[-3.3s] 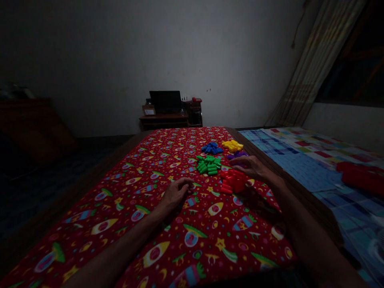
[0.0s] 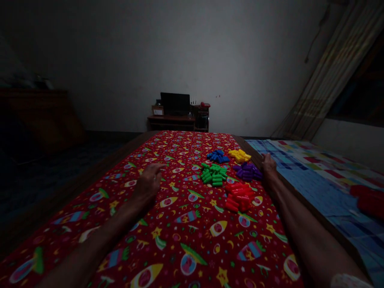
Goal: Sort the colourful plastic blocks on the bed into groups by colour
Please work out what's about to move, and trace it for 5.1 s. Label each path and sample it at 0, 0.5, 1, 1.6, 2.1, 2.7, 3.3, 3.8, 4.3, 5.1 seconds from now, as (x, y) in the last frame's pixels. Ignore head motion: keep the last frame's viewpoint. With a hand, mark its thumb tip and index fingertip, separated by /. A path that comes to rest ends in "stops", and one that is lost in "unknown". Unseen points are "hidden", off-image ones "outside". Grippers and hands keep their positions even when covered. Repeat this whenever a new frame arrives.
pile of colourful plastic blocks: (230, 175) (230, 174) (220, 166) (199, 167) (189, 171) (159, 167) (163, 177) (144, 173) (139, 179) (145, 186)
left hand: (160, 175)/(167, 169) (261, 221)/(261, 215) (237, 194)/(237, 190) (183, 177)/(187, 173) (235, 200)/(236, 193) (176, 182)/(180, 181) (211, 191)/(212, 187) (170, 190)/(172, 188) (138, 207)/(144, 186) (142, 148)/(147, 148)
right hand: (270, 151)/(259, 154) (252, 145)/(241, 149) (214, 141)/(209, 147) (208, 139)/(204, 148) (221, 154)/(217, 160) (179, 143)/(170, 151) (186, 147)/(184, 155) (170, 154)/(163, 158) (155, 173)/(151, 170) (153, 147)/(146, 156)

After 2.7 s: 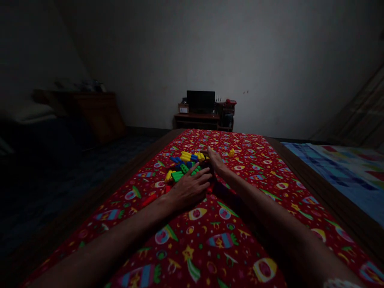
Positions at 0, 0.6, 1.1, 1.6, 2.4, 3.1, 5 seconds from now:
pile of colourful plastic blocks: (189, 170) (191, 179) (174, 174) (171, 181) (175, 187) (175, 186) (179, 179)
left hand: (207, 189)/(210, 187) (248, 206)/(247, 201) (200, 198)/(201, 194) (168, 211)/(174, 189) (173, 147)/(176, 147) (169, 214)/(168, 181) (164, 151)/(169, 155)
right hand: (211, 145)/(199, 151) (216, 148)/(212, 156) (200, 156)/(192, 159) (187, 177)/(181, 171) (183, 147)/(176, 155) (189, 215)/(178, 188) (185, 144)/(183, 149)

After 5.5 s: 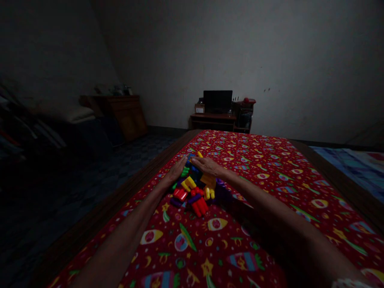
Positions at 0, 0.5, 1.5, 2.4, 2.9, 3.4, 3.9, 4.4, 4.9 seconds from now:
pile of colourful plastic blocks: (195, 185) (196, 184) (198, 175) (200, 179) (195, 178) stops
right hand: (191, 161)/(188, 162) (190, 219)/(180, 200) (202, 206)/(199, 181) (234, 193)/(227, 189) (201, 187)/(205, 173) (277, 180)/(274, 174) (268, 187)/(265, 176) unknown

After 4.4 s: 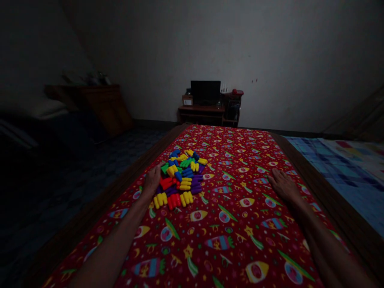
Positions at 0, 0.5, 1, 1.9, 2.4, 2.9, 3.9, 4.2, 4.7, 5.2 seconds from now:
pile of colourful plastic blocks: (179, 178) (181, 178) (203, 181) (216, 183) (221, 182) (219, 183) (228, 185) (238, 183) (230, 176) (225, 182)
left hand: (158, 166)/(166, 164) (168, 164)/(171, 160) (205, 158)/(208, 157) (210, 219)/(206, 181) (192, 154)/(190, 148) (199, 145)/(199, 149) (202, 182)/(203, 169) (245, 205)/(253, 187) (246, 199)/(250, 192) (196, 160)/(199, 161)

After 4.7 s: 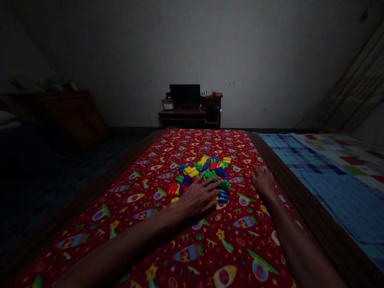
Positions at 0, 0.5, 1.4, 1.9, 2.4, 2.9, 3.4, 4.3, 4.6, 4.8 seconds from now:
pile of colourful plastic blocks: (203, 180) (196, 187) stops
yellow plastic block: hidden (223, 165) (223, 165) (222, 165) (236, 161) (250, 157) stops
yellow plastic block: (203, 160) (203, 160) (203, 160) (203, 160) (203, 160) (203, 160) (203, 160) (203, 163) (202, 160) (191, 169)
blue plastic block: hidden hidden hidden hidden hidden hidden hidden hidden (194, 160) (179, 172)
left hand: (217, 203)/(222, 194) (168, 168)/(174, 168) (173, 172)/(177, 174) (173, 172)/(178, 173) (173, 173)/(177, 174) (173, 174)/(177, 173) (173, 174)/(177, 173) (173, 174)/(177, 174) (173, 169)/(173, 161) (183, 176)/(183, 167)
right hand: (252, 174)/(255, 169) (237, 164)/(235, 158) (233, 156)/(230, 152) (222, 168)/(221, 171) (224, 171)/(225, 173) (256, 158)/(254, 161) (258, 162)/(257, 162) (212, 163)/(206, 163) (209, 160)/(204, 158) (198, 170)/(190, 169)

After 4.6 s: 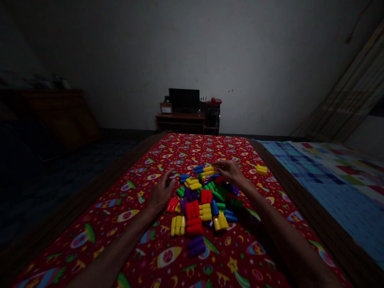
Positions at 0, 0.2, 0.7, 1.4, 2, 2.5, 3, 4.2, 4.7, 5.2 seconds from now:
yellow plastic block: (208, 170) (197, 181) (235, 164) (256, 176) stops
blue plastic block: (199, 170) (182, 184) (177, 189) (181, 191) (181, 190) (180, 187) (179, 189) hidden hidden hidden
yellow plastic block: (194, 186) (194, 186) (194, 186) (193, 188) (252, 165) (256, 172) stops
small yellow plastic block: hidden hidden hidden (205, 175) (205, 175) (205, 179) (204, 182) (247, 160) stops
yellow plastic block: (191, 182) (191, 182) (191, 182) (191, 182) (191, 182) (191, 182) (188, 185) (183, 182) (213, 165) (253, 167)
left hand: (174, 180)/(174, 170) (186, 189)/(186, 177) (190, 190)/(186, 189) (191, 193)/(189, 189) (190, 191)/(189, 189) (187, 187)/(188, 182) (187, 189)/(188, 178) (184, 183)/(180, 174) (191, 187)/(188, 173) (191, 192)/(197, 185)
right hand: (215, 169)/(209, 167) (203, 182)/(195, 180) (238, 163)/(234, 162) (193, 191)/(191, 190) (253, 166)/(250, 162) (203, 182)/(199, 174) (206, 182)/(198, 176) (228, 164)/(224, 164) (215, 169)/(213, 165) (256, 163)/(258, 162)

